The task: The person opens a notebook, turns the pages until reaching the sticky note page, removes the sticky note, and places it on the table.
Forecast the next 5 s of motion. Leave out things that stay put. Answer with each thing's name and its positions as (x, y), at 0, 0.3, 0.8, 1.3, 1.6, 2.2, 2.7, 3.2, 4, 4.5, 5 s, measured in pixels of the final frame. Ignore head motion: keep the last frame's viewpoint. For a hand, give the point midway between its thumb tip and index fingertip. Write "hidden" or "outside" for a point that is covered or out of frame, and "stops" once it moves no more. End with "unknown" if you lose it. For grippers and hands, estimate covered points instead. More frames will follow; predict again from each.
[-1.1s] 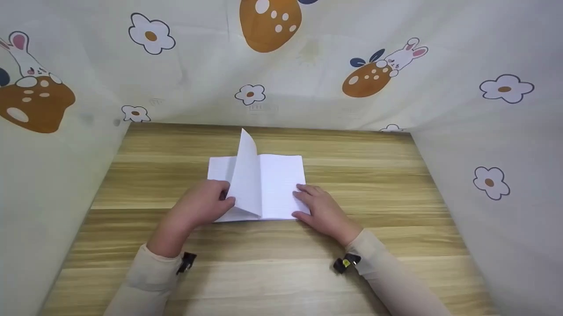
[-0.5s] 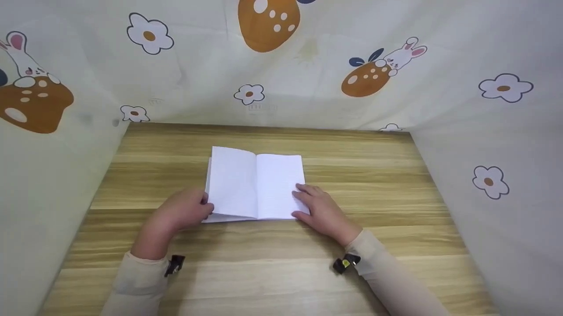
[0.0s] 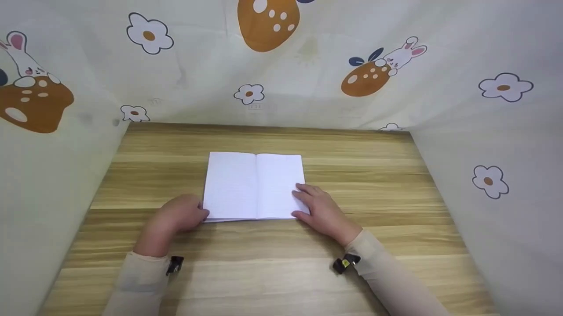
left hand: (197, 219) (197, 221) (220, 195) (248, 198) stops
right hand: (289, 205) (289, 204) (289, 204) (289, 204) (289, 204) (288, 206) (290, 212) (292, 216) (292, 213) (289, 205) (288, 200)

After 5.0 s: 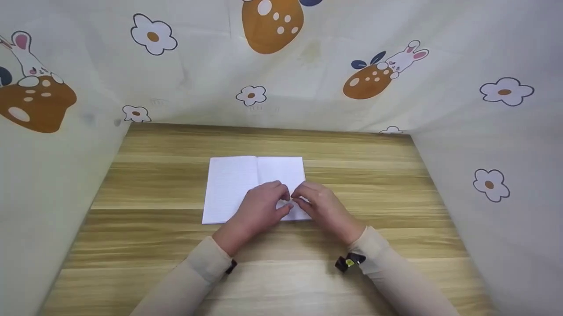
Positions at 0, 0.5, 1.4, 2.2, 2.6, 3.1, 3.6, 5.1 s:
left hand: (286, 206) (279, 204) (266, 200) (223, 208) (205, 219) (203, 226) (239, 200) (253, 201)
right hand: (289, 202) (294, 188) (288, 202) stops

